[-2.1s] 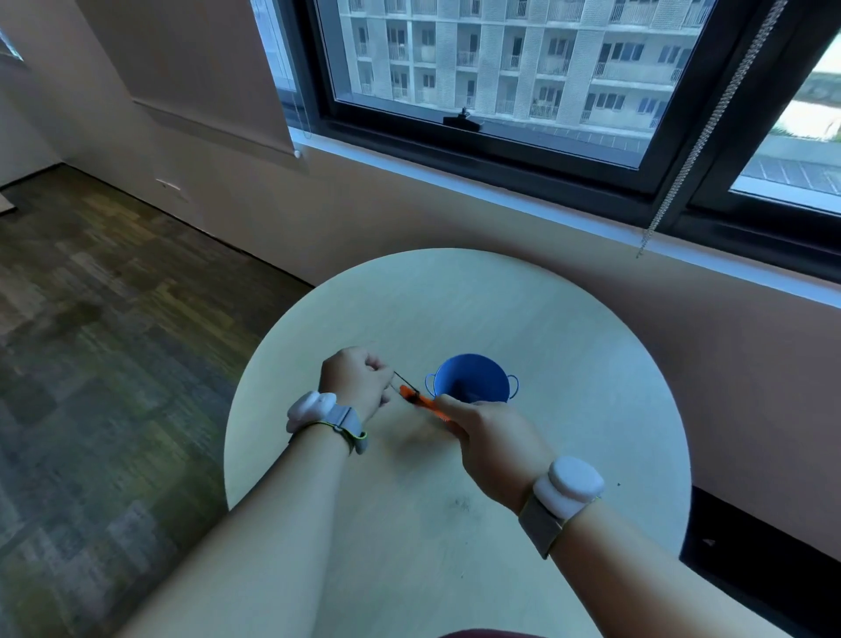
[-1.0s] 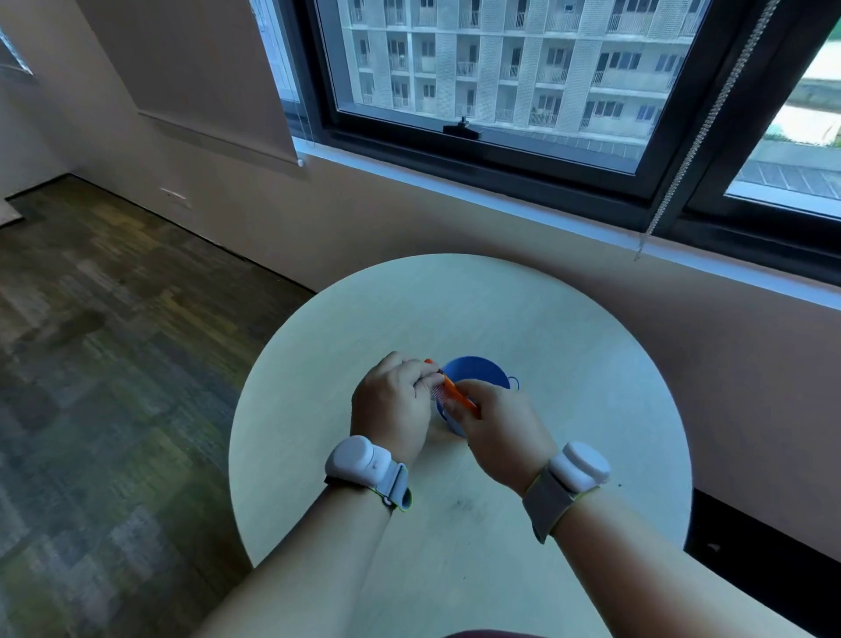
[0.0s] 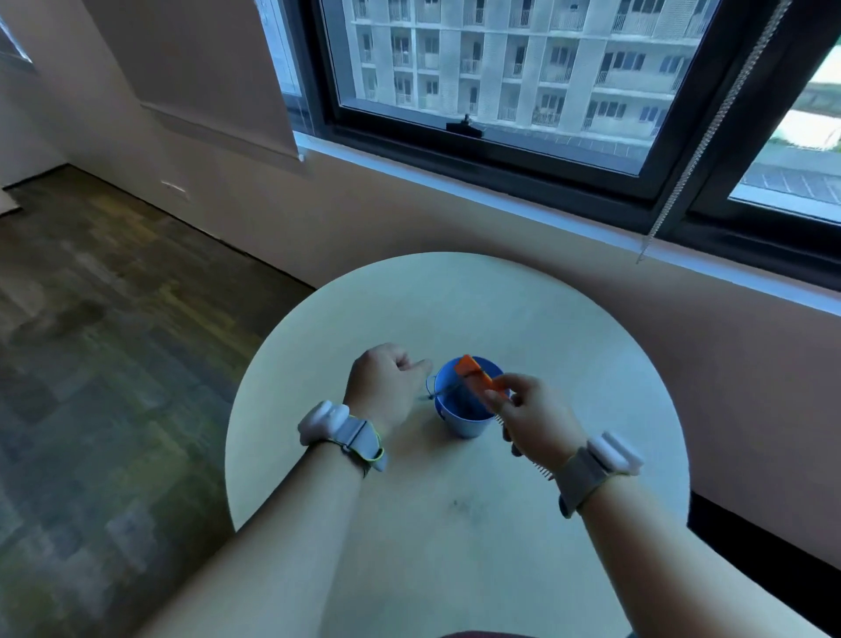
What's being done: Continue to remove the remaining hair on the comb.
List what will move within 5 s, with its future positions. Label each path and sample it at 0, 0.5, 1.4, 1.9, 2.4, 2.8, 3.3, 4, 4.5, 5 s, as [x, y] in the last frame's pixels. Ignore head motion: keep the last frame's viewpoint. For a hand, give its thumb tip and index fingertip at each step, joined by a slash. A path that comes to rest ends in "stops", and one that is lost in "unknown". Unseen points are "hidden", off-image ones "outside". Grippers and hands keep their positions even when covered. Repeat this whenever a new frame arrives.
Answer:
orange comb: [490, 393] [472, 388] [492, 410] [473, 447] [518, 411] [512, 417] [548, 399] [555, 364] [562, 377] [550, 404]
clump of dark hair strands: [447, 384] [456, 381] [471, 375] [413, 376] hidden hidden hidden hidden hidden hidden
left hand: [427, 362]/[403, 378] [452, 369]/[444, 372] [449, 374]/[447, 381] [396, 356]/[395, 360] [493, 360]/[496, 355] [484, 366]/[476, 382] [426, 349]/[422, 360] [519, 380]/[510, 402] [456, 359]/[454, 378] [477, 400]/[463, 362]
right hand: [486, 387]/[486, 399] [468, 391]/[468, 397] [490, 383]/[480, 392] [467, 416]/[460, 440] [503, 360]/[491, 399] [500, 371]/[487, 399] [536, 356]/[511, 374] [543, 319]/[526, 341] [552, 335]/[541, 357] [528, 376]/[530, 387]

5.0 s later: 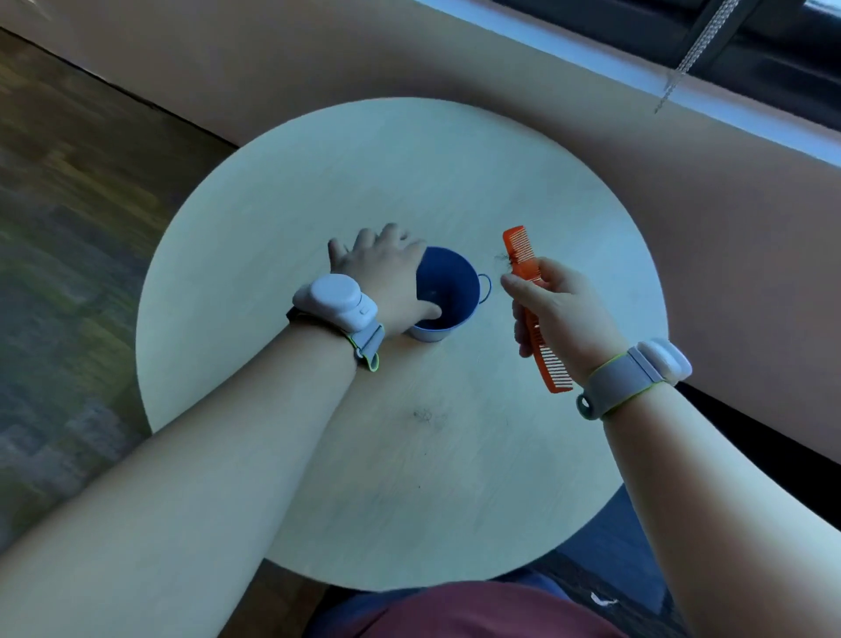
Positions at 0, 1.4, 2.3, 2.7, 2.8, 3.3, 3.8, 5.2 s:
orange comb: [532, 312] [492, 294] [432, 299] [402, 260] [402, 261] [385, 266] [406, 274] [398, 266]
left hand: [438, 305]/[422, 254] [415, 293]/[415, 254] [392, 247]/[388, 266] [380, 251]/[378, 264] [378, 248]/[376, 263] [360, 254]/[352, 266] [323, 235]/[329, 237] [370, 261]/[366, 277]
right hand: [506, 276]/[508, 290] [456, 278]/[466, 269] [418, 272]/[400, 225] [426, 283]/[380, 235] [423, 283]/[378, 240] [399, 277]/[354, 243] [401, 264]/[365, 223] [418, 284]/[378, 245]

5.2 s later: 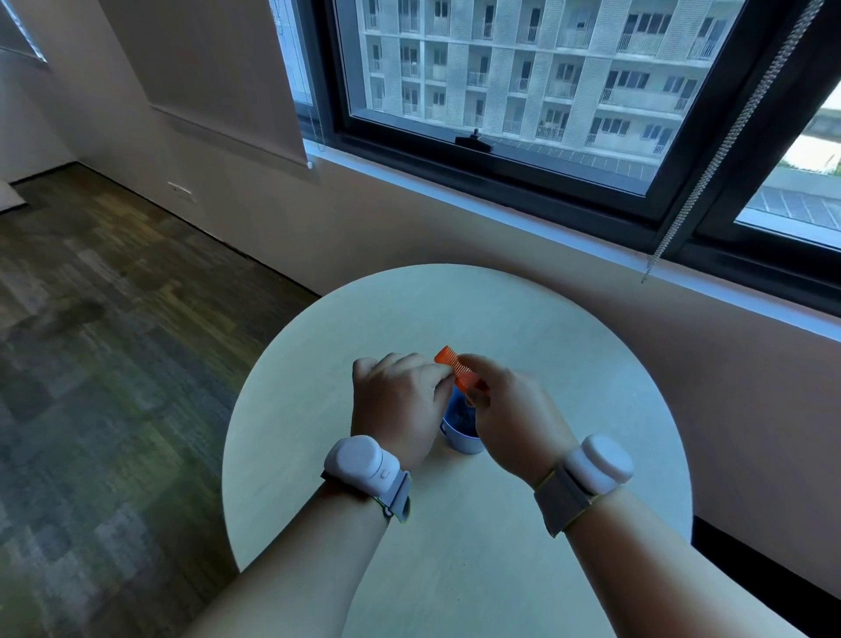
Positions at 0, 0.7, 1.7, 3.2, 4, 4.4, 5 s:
orange comb: [464, 378] [447, 395] [533, 421] [488, 392] [487, 395] [497, 393] [483, 404]
left hand: [445, 374]/[441, 385] [396, 350]/[396, 356] [453, 390]/[464, 369] [444, 359]/[449, 366] [462, 387]/[467, 392] [490, 410]/[498, 420] [472, 371]/[478, 384]
right hand: [477, 390]/[451, 364] [463, 401]/[435, 377] [527, 387]/[516, 371] [496, 389]/[484, 369] [489, 400]/[482, 377] [510, 399]/[498, 377] [482, 398]/[464, 387]

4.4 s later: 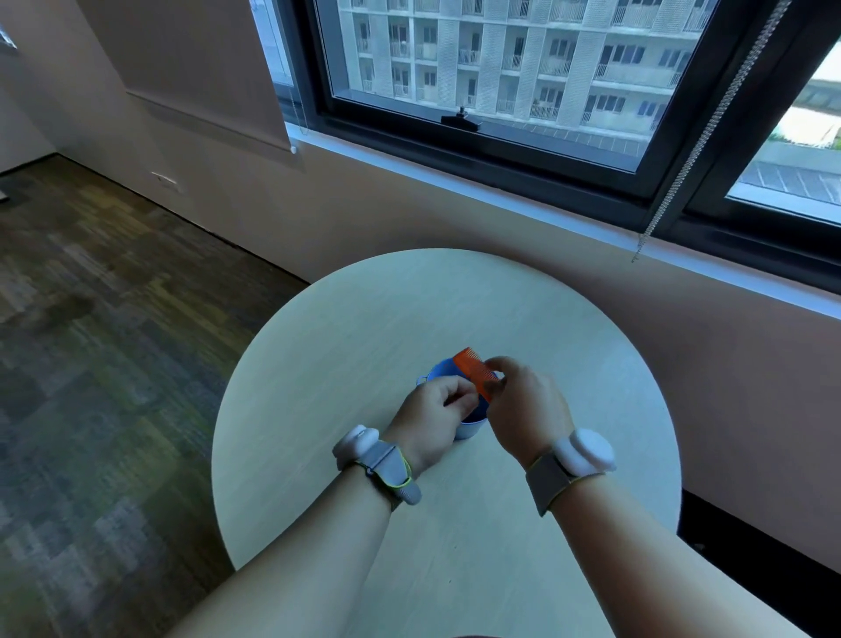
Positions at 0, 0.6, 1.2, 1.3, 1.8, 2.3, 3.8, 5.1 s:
orange comb: [482, 378] [467, 389] [474, 381] [474, 381] [464, 382] [465, 384] [503, 399] [495, 413]
left hand: [475, 395]/[482, 405] [454, 356]/[460, 370] [463, 371]/[459, 377] [457, 372]/[455, 384] [440, 384]/[440, 398] [453, 383]/[462, 392] [441, 395]/[432, 401] [481, 363]/[479, 366]
right hand: [495, 384]/[483, 362] [465, 384]/[447, 373] [456, 395]/[466, 353] [457, 396]/[466, 353] [451, 396]/[457, 362] [450, 399]/[458, 361] [494, 412]/[489, 387] [477, 408]/[492, 359]

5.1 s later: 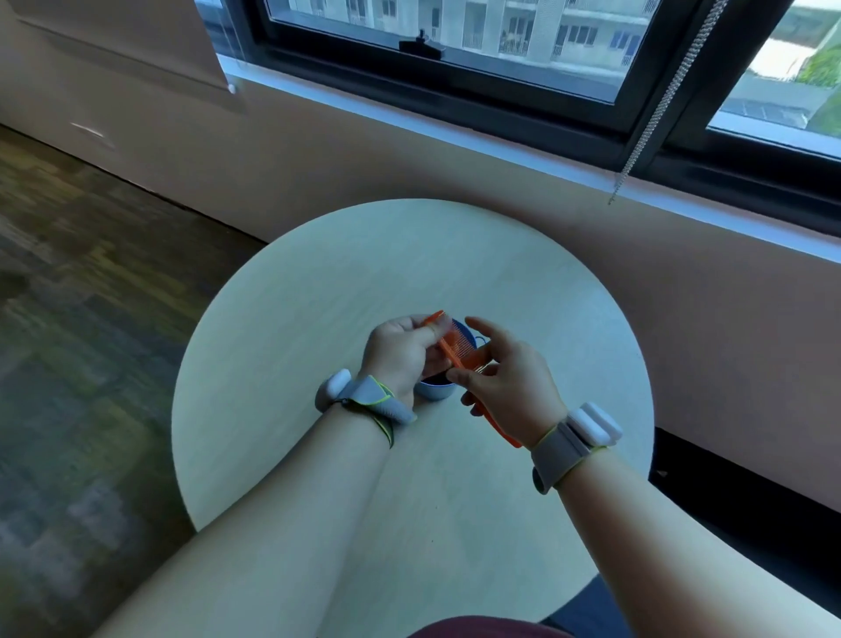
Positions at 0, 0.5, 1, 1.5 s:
orange comb: [469, 378] [538, 404] [533, 471] [503, 483]
left hand: [452, 323]/[451, 327] [441, 313]/[438, 335] [448, 392]/[451, 375] [481, 479]/[481, 445]
right hand: [450, 372]/[464, 318] [527, 374]/[525, 378] [540, 455]/[541, 435] [520, 449]/[519, 423]

